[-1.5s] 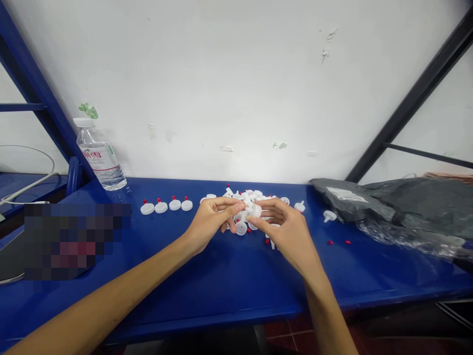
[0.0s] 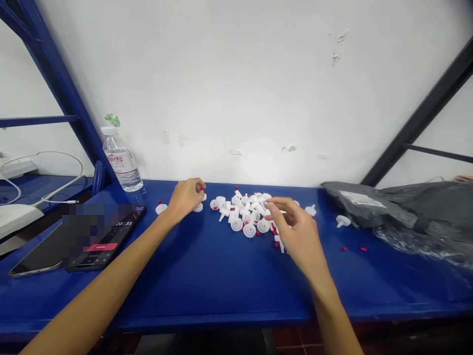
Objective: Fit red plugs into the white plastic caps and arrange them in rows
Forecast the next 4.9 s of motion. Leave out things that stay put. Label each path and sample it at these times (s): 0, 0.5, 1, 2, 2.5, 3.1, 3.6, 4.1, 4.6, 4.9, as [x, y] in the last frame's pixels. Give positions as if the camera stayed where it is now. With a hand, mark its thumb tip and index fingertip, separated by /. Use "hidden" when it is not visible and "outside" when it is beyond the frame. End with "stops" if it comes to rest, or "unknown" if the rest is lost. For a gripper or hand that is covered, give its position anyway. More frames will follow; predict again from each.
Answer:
white plastic cap: hidden [293, 247] [293, 247] [351, 225] [329, 227] [274, 208] [267, 210] [265, 214] [267, 212] [234, 171]
small red plug: hidden [317, 278] [317, 278] [317, 278] [296, 222] [255, 202] [255, 207] [256, 213] [258, 210] [227, 170]
left hand: [201, 192]/[206, 189] [203, 194]/[206, 191] [214, 188]/[218, 186] [314, 284]/[318, 273] [299, 226]/[299, 226] [258, 204]/[255, 203] [257, 208]/[257, 208] [259, 213]/[260, 212] [260, 211]/[261, 210] [227, 172]/[228, 169]
right hand: [270, 206]/[267, 205] [311, 210]/[303, 213] [313, 240]/[315, 236] [345, 232]/[351, 232] [325, 233]/[326, 223] [273, 215]/[271, 203] [268, 218]/[267, 205] [265, 222]/[265, 206] [266, 218]/[265, 203] [281, 201]/[277, 196]

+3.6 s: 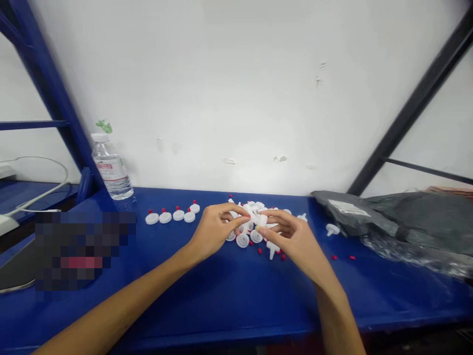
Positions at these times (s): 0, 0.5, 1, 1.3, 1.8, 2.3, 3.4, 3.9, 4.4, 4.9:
white plastic cap: [260, 221] [258, 225] [260, 223] [227, 182] [178, 195] [179, 206] [182, 205] stops
small red plug: [249, 218] [249, 223] [251, 220] [221, 180] [177, 188] hidden hidden hidden [184, 202] [184, 202]
left hand: [251, 218]/[250, 218] [253, 224]/[253, 223] [254, 222]/[254, 220] [221, 182]/[222, 180] [173, 191]/[179, 189] [177, 200]/[183, 200] [180, 201]/[183, 201] [185, 200]/[185, 203] [185, 186]/[186, 190] [224, 208]/[225, 213]
right hand: [261, 228]/[260, 215] [259, 233]/[258, 216] [260, 229]/[259, 213] [274, 212]/[270, 206] [277, 212]/[272, 210] [275, 213]/[271, 214] [274, 213]/[269, 215] [273, 213]/[269, 215] [259, 225]/[256, 228] [249, 239]/[249, 242]

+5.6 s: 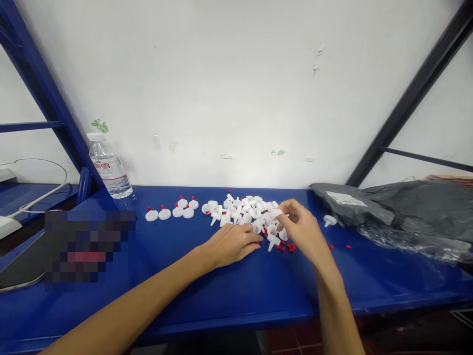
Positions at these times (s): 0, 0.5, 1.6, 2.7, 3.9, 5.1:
white plastic cap: [276, 214] [269, 218] [256, 225] [252, 222] [169, 196] [166, 203]
small red plug: hidden [246, 214] [251, 215] [249, 210] hidden [165, 196]
left hand: [259, 246]/[261, 241] [247, 214]/[248, 213] [252, 215]/[254, 216] [255, 229]/[254, 208] [169, 190]/[172, 188] [231, 233]/[228, 226]
right hand: [278, 214]/[278, 213] [272, 218]/[271, 214] [263, 223]/[258, 222] [258, 223]/[259, 221] [259, 218]/[255, 206] [261, 217]/[255, 217]

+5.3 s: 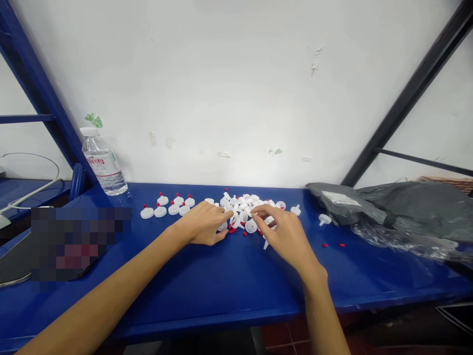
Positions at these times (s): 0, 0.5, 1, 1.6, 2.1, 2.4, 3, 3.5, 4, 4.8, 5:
white plastic cap: [222, 226] [223, 208] [252, 211] [268, 205] [266, 204] [255, 208] [252, 214] [253, 216] [251, 219] [238, 202] [194, 178]
small red plug: hidden hidden hidden hidden [244, 215] [241, 208] [243, 211] [243, 216] [244, 218] [232, 202] [190, 173]
left hand: [227, 230]/[224, 223] [228, 211]/[231, 210] [248, 229]/[249, 206] [245, 238]/[248, 237] [247, 217]/[246, 217] [244, 211]/[243, 208] [246, 214]/[242, 212] [245, 217]/[245, 217] [247, 219]/[247, 218] [236, 199]/[235, 200] [194, 172]/[195, 169]
right hand: [257, 216]/[251, 216] [255, 214]/[248, 215] [253, 214]/[250, 209] [265, 207]/[263, 195] [263, 206]/[266, 195] [254, 213]/[257, 201] [248, 221]/[247, 205] [253, 222]/[246, 207] [253, 225]/[247, 208] [247, 221]/[249, 196] [255, 212]/[251, 197]

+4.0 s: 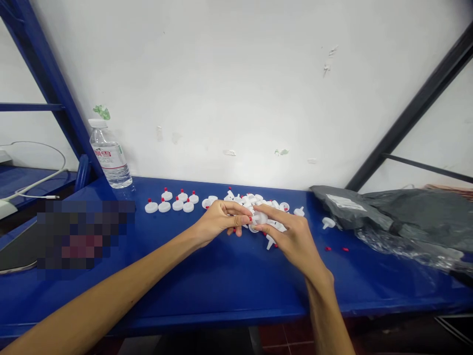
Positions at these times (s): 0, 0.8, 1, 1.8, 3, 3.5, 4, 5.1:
white plastic cap: [259, 219] [246, 202] [201, 176] hidden hidden hidden [160, 196] [160, 196]
small red plug: [251, 218] [238, 202] [197, 170] hidden hidden hidden [159, 190] [159, 190]
white plastic cap: hidden hidden hidden [213, 213] [213, 213] [234, 210] [251, 216] [251, 221]
small red plug: hidden hidden hidden hidden hidden hidden [234, 219] [242, 211]
left hand: [253, 219]/[252, 218] [242, 198]/[240, 199] [200, 170]/[201, 166] unknown
right hand: [259, 225]/[253, 208] [253, 221]/[255, 196] [262, 212]/[257, 198] [258, 215]/[250, 212] [257, 217]/[251, 218] [250, 223]/[246, 206] [251, 223]/[252, 209] [247, 227]/[251, 215]

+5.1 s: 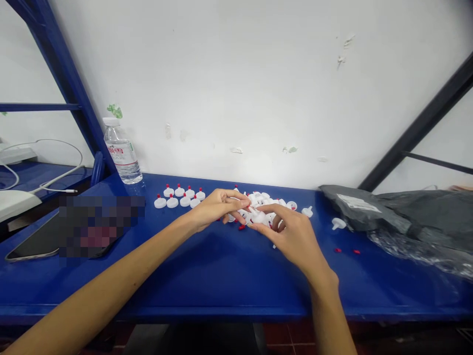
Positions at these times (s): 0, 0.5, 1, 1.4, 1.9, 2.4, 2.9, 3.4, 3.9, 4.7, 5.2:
white plastic cap: [258, 217] [260, 220] [259, 223] [262, 220] [261, 221] [262, 220] [213, 166] [203, 186] stops
small red plug: [248, 208] [252, 209] [255, 210] [261, 207] [261, 209] [262, 209] [214, 162] hidden hidden [202, 182] [202, 182]
left hand: [252, 203]/[252, 205] [255, 208]/[256, 209] [259, 209]/[256, 211] [260, 228]/[263, 207] [262, 233]/[260, 211] [265, 229]/[261, 211] [223, 175]/[221, 167] [205, 190]/[204, 186] [218, 188]/[218, 188] [211, 201]/[213, 204] [212, 204]/[218, 205]
right hand: [253, 224]/[258, 212] [255, 223]/[259, 215] [253, 227]/[262, 221] [259, 222]/[266, 221] [260, 223]/[269, 227] [259, 223]/[269, 228] [258, 218]/[261, 203] [265, 214]/[260, 216] [265, 214]/[260, 219] stops

